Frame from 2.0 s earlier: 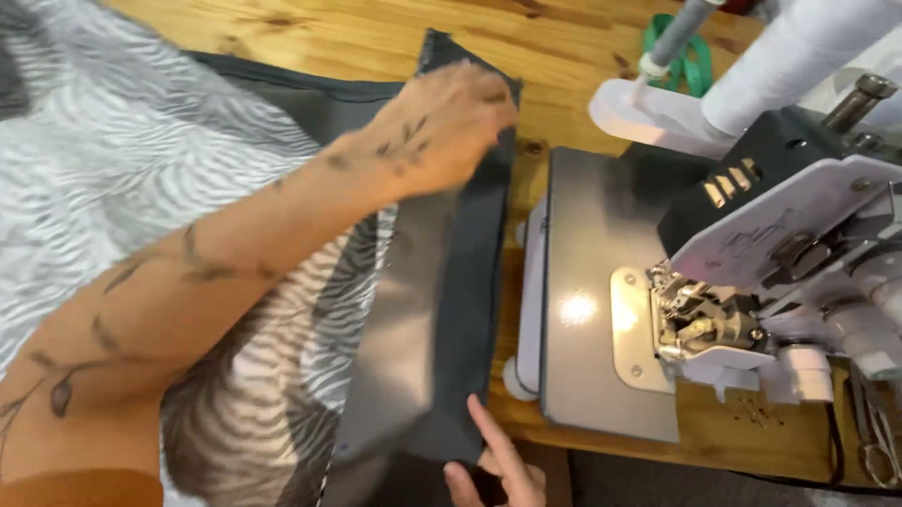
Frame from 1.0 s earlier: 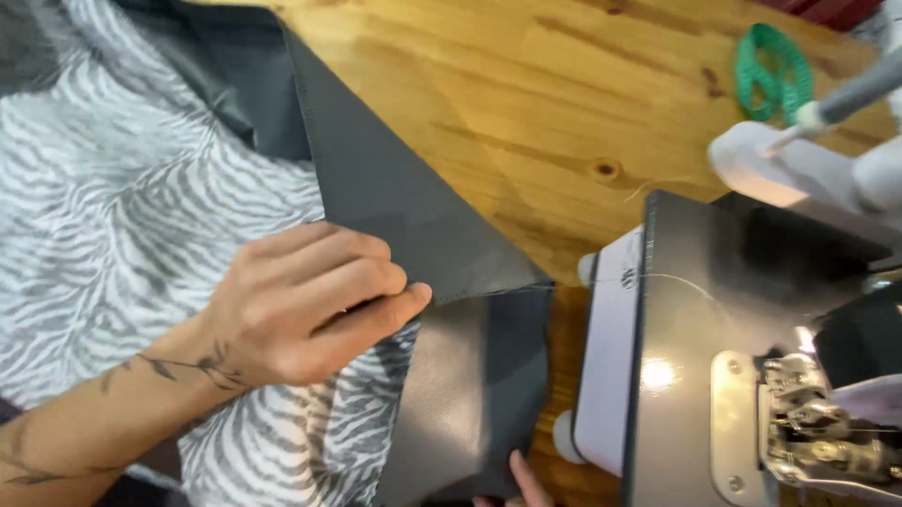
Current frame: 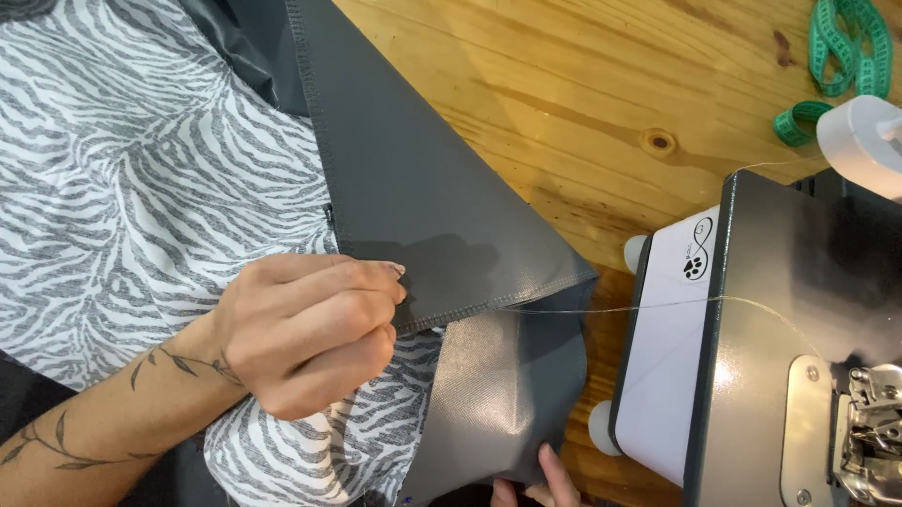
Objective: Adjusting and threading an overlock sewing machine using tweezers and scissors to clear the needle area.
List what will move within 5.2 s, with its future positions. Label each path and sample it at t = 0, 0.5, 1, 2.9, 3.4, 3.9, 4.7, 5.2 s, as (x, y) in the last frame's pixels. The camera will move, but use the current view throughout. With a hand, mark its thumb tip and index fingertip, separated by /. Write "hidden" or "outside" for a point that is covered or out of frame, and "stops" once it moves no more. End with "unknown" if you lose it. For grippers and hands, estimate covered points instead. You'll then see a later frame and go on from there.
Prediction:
zebra-print fabric piece with gray border: (197, 225) (195, 220) (194, 218) (165, 241) (92, 251) stops
left hand: (383, 304)/(356, 346) (347, 310)/(376, 327) (441, 298)/(419, 321) (532, 325)/(532, 322) (519, 335)/(521, 326) (514, 344)/(522, 330) (527, 316)/(531, 315) (521, 321)/(529, 312)

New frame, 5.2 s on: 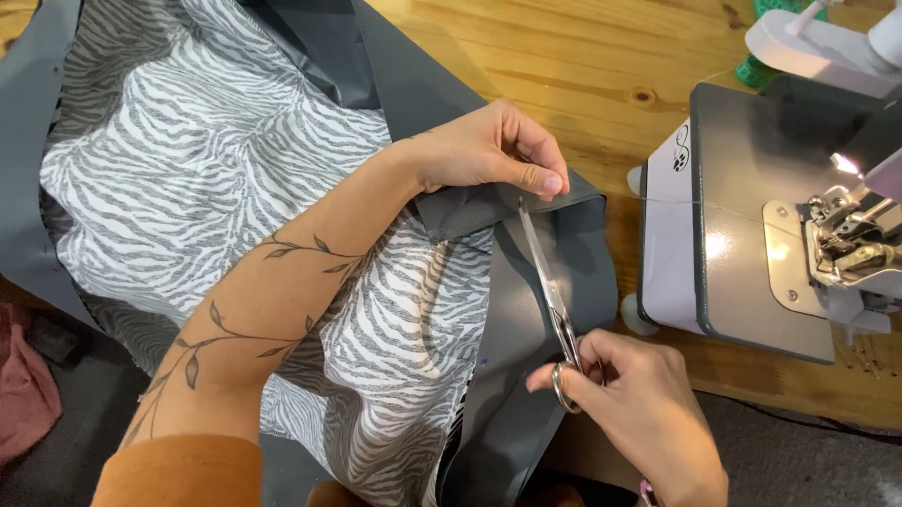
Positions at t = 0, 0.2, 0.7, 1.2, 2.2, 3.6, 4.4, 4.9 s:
zebra-print fabric piece with gray border: (240, 197) (240, 197) (240, 197) (240, 197) (240, 197) (302, 340) (327, 187) (363, 119)
metal scissors: (560, 317) (582, 352) outside outside outside stops
left hand: (557, 192)/(561, 192) (564, 180)/(568, 182) (566, 140)/(563, 135) (626, 93)/(603, 94) unknown
right hand: (569, 374)/(602, 398) (601, 428)/(635, 440) outside outside (597, 446)/(589, 387) (594, 436)/(664, 358) (640, 181)/(709, 121) (634, 144)/(699, 88)

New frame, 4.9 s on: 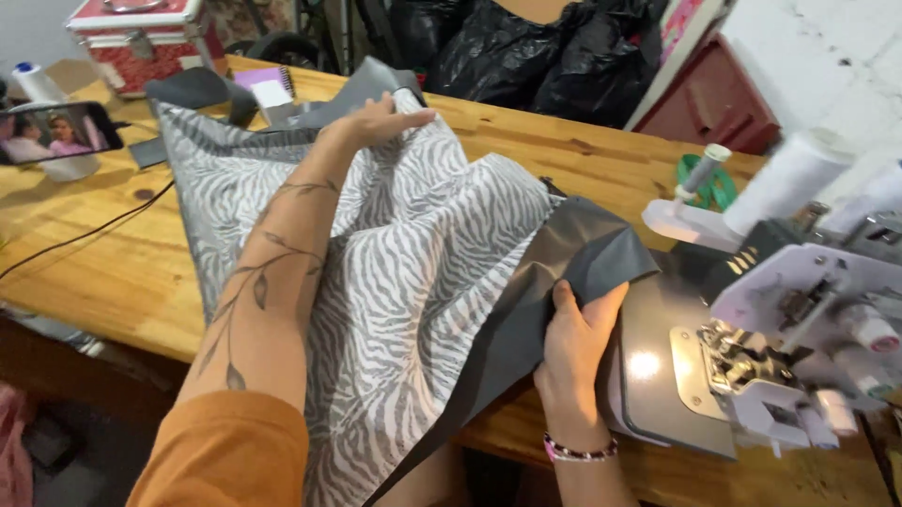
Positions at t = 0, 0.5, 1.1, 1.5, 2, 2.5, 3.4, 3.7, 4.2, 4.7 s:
zebra-print fabric piece with gray border: (388, 253) (353, 296) (365, 247) (593, 339) stops
bunch of sewing pins: (822, 477) (822, 477) (822, 477) (822, 477) (822, 477) (822, 477) (822, 477) (822, 477) (822, 477) (858, 481)
left hand: (432, 114)/(385, 92) (474, 244)/(440, 161) (406, 276)/(406, 211) (490, 343)/(463, 306) (665, 463)/(668, 463) outside outside outside (765, 480)/(841, 448) (855, 497)/(866, 484)
right hand: (567, 279)/(609, 246) (559, 296)/(599, 259) outside/(578, 440) outside (828, 506)/(829, 497) (667, 481)/(684, 450) outside outside (878, 494)/(874, 462) (883, 464)/(883, 438)

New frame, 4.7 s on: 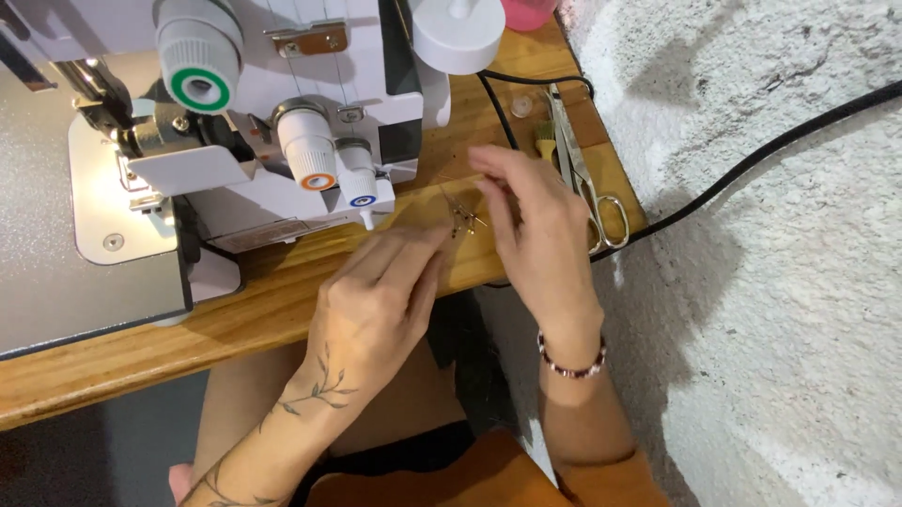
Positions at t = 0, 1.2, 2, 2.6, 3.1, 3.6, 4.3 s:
bunch of sewing pins: (464, 220) (455, 224) (455, 224) (453, 226) (445, 219) (452, 228) (274, 411)
left hand: (442, 251)/(448, 229) (436, 317)/(455, 306) (451, 356)/(470, 346) (441, 374)/(458, 362) (470, 361)/(493, 355) (445, 378)/(471, 362) (287, 406)/(302, 356)
right hand: (485, 185)/(471, 154) (484, 187)/(454, 175) (489, 211)/(429, 188) (471, 212)/(481, 204) (457, 226)/(470, 248) (468, 252)/(475, 255) (284, 416)/(286, 412)

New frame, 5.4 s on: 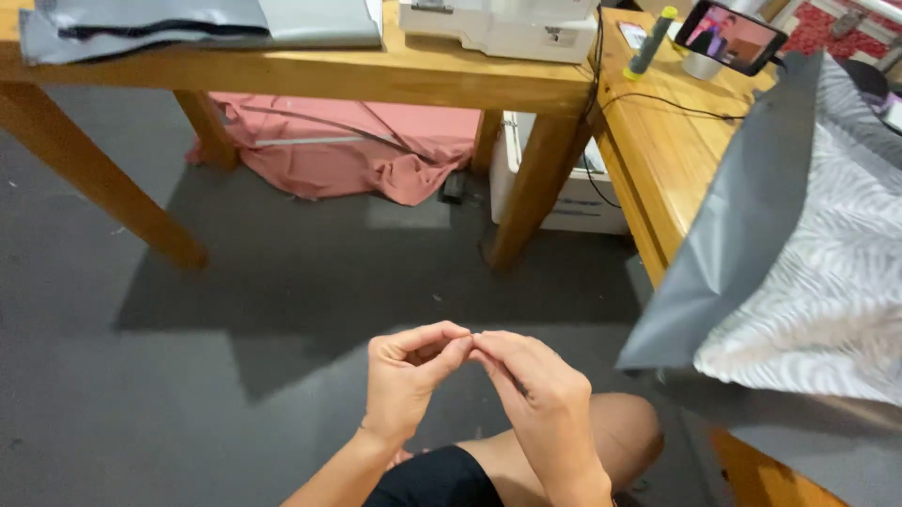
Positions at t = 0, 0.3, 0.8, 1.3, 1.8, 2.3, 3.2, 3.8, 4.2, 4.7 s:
bunch of sewing pins: (472, 335) (479, 249) outside outside outside outside outside outside hidden hidden
left hand: (471, 341)/(473, 334) (472, 258)/(475, 257) (393, 1)/outside outside outside outside outside outside outside outside
right hand: (482, 354)/(480, 342) (497, 257)/(484, 247) outside outside outside outside outside outside outside outside

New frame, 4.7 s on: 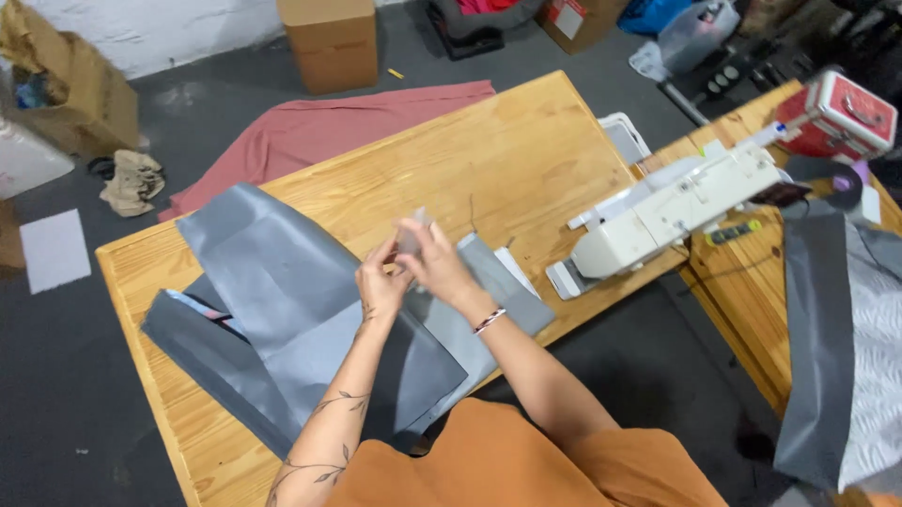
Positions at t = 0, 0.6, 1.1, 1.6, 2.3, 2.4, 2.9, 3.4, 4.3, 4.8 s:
small translucent plastic pin container: (409, 239) (420, 228) (525, 267) hidden hidden hidden hidden hidden hidden hidden
translucent container cap: (419, 220) (430, 212) (531, 253) hidden hidden hidden hidden hidden hidden hidden
left hand: (415, 264)/(393, 233) (408, 251)/(395, 234) (586, 370)/(588, 355) (817, 469)/(829, 466) outside outside outside (898, 470)/outside outside (726, 411)/(722, 402)
right hand: (397, 249)/(402, 212) (478, 304)/(474, 286) (646, 371)/(638, 366) outside outside outside outside outside outside outside

